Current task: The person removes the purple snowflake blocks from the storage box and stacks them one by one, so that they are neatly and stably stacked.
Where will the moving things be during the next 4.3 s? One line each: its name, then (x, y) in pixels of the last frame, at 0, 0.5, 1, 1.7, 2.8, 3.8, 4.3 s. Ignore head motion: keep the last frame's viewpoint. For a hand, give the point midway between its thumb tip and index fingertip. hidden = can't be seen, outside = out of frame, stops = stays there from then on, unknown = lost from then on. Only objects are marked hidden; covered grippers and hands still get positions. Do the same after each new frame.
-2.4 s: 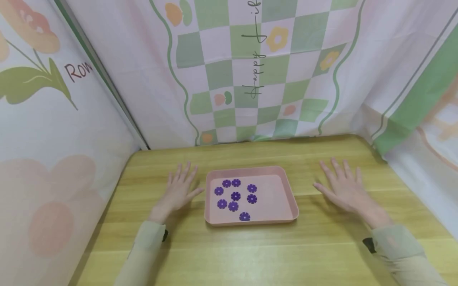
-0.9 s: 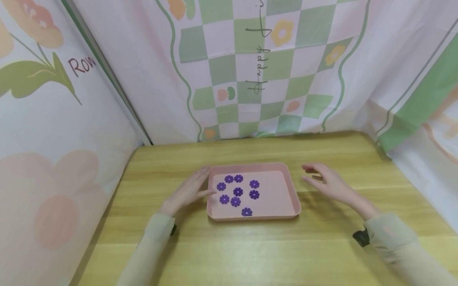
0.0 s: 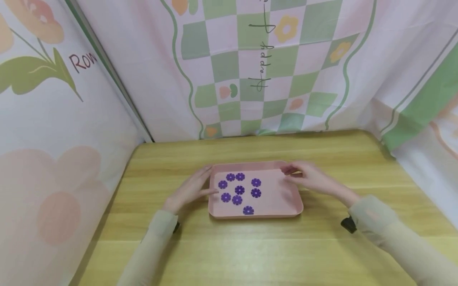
right hand: (293, 174) (280, 176) (273, 177) (265, 180) stops

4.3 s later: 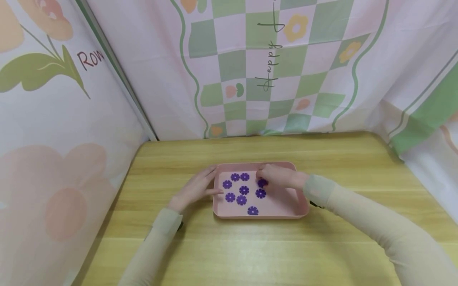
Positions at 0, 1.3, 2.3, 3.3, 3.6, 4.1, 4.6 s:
purple snowflake block: (263, 183) (301, 172) (331, 183) (331, 186) (330, 186) hidden hidden
right hand: (270, 184) (309, 176) (339, 186) (338, 188) (336, 186) (321, 177) (302, 177)

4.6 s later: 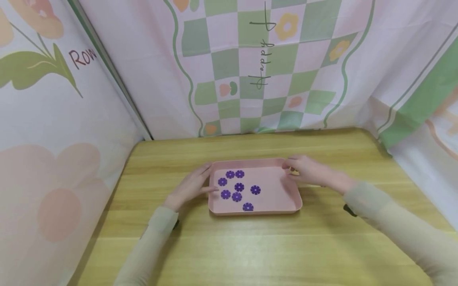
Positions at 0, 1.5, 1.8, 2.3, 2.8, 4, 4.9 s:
purple snowflake block: (255, 190) (255, 190) (255, 190) (254, 189) (254, 188) (255, 189) (264, 178)
right hand: (295, 173) (265, 189) (264, 190) (263, 190) (264, 190) (265, 191) (273, 181)

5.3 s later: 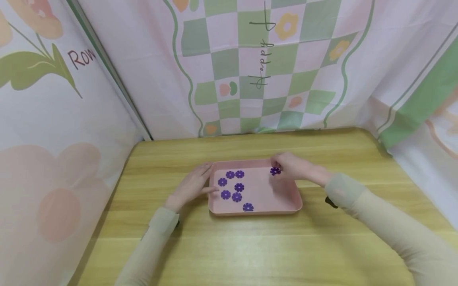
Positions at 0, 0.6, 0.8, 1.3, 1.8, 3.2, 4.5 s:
purple snowflake block: (275, 171) (298, 167) (307, 171) (321, 177) (323, 180) (322, 181) hidden
right hand: (284, 174) (308, 170) (316, 172) (330, 179) (331, 182) (329, 179) (289, 178)

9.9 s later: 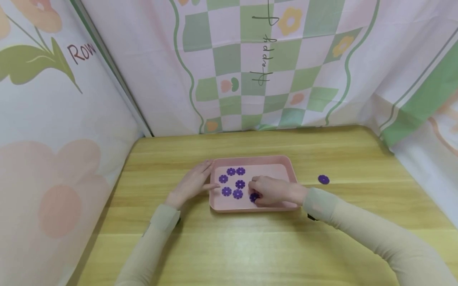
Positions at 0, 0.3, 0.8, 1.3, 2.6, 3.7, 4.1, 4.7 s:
purple snowflake block: (255, 197) (255, 197) (255, 197) (255, 197) (266, 187) (310, 171) (320, 173) (323, 176)
right hand: (264, 199) (264, 199) (263, 199) (263, 201) (275, 189) (319, 173) (329, 175) (333, 178)

